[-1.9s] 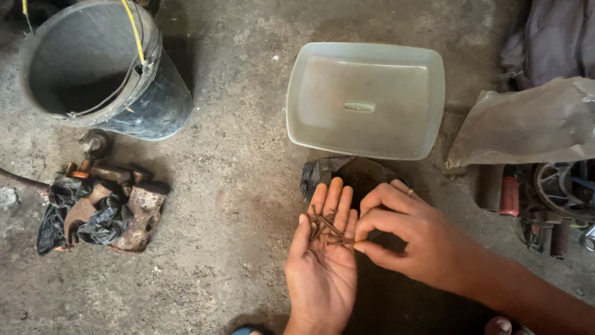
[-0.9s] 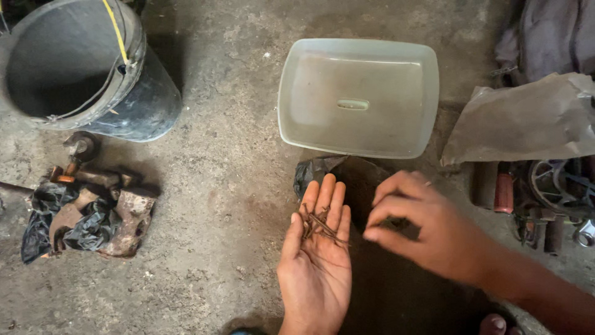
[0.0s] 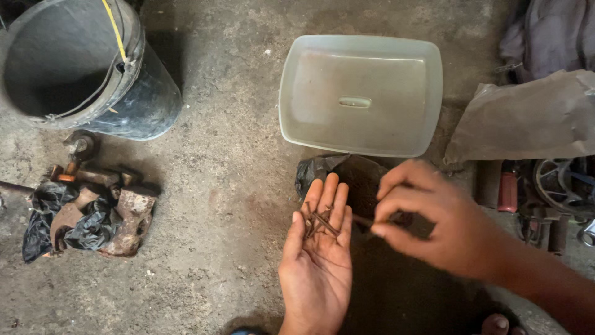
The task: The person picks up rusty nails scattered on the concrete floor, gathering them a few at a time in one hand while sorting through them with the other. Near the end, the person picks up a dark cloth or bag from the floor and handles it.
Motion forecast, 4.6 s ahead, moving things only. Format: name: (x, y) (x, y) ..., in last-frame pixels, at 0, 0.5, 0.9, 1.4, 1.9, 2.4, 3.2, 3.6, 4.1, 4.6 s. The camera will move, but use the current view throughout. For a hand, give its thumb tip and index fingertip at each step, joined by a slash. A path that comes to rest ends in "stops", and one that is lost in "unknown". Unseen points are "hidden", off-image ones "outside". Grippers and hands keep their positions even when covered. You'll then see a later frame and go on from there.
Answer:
handful of rusty nails: (321, 223) (322, 223) (321, 224) (319, 224) (321, 221) (322, 222) (321, 228) (329, 229) (347, 234) (343, 236)
left hand: (293, 213)/(320, 179) (296, 213)/(320, 179) (296, 216)/(324, 179) (295, 216)/(323, 179) (297, 216)/(321, 180) (297, 216)/(323, 180) (299, 219)/(324, 185) (309, 219)/(335, 189) (327, 225)/(355, 207) (321, 220)/(354, 191)
right hand: (379, 237)/(386, 224) (365, 238)/(369, 217) (344, 249)/(345, 228) (349, 248)/(351, 234) (380, 220)/(382, 201) (334, 246)/(347, 226) (349, 229)/(361, 216) (382, 205)/(385, 183) (343, 218)/(341, 218) (352, 185)/(352, 181)

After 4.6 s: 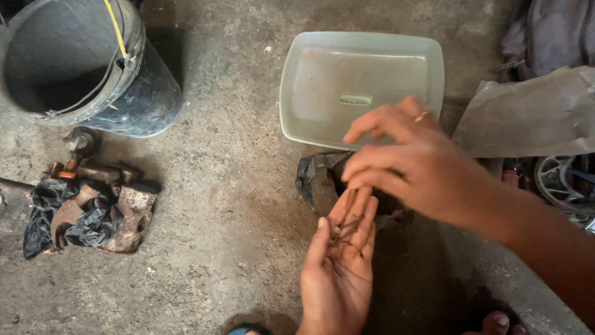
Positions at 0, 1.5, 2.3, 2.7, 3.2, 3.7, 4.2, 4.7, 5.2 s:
handful of rusty nails: (344, 234) (346, 241) (331, 238) (324, 237) (323, 237) (325, 236) (327, 240) (331, 240) (335, 239)
left hand: (321, 219)/(354, 190) (327, 221)/(352, 196) (310, 219)/(331, 189) (302, 219)/(326, 186) (298, 222)/(336, 189) (295, 218)/(329, 183) (301, 220)/(341, 193) (303, 224)/(343, 193) (302, 222)/(340, 188)
right hand: (352, 183)/(353, 179) (353, 210)/(346, 207) (370, 184)/(366, 174) (370, 195)/(364, 180) (334, 247)/(330, 239) (361, 211)/(363, 197) (345, 251)/(331, 233) (336, 255)/(325, 244) (374, 211)/(368, 191)

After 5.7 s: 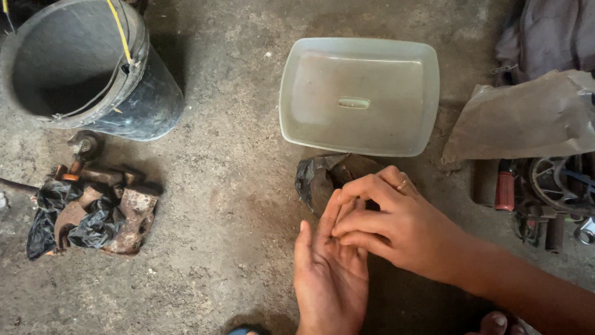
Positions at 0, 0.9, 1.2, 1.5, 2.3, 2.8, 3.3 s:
black plastic bag of nails: (335, 174) (335, 174) (357, 202) (369, 192) (359, 162) (473, 178) (499, 175)
left hand: (303, 227)/(342, 196) (300, 178)/(291, 160) (306, 191)/(302, 178) (305, 190)/(303, 175) (363, 199)/(363, 174) (366, 202)/(375, 190) (318, 164)/(329, 172)
right hand: (346, 245)/(338, 232) (410, 199)/(411, 193) (408, 208)/(411, 210) (428, 190)/(431, 191) (349, 210)/(363, 165) (445, 199)/(479, 168) (486, 207)/(502, 178)

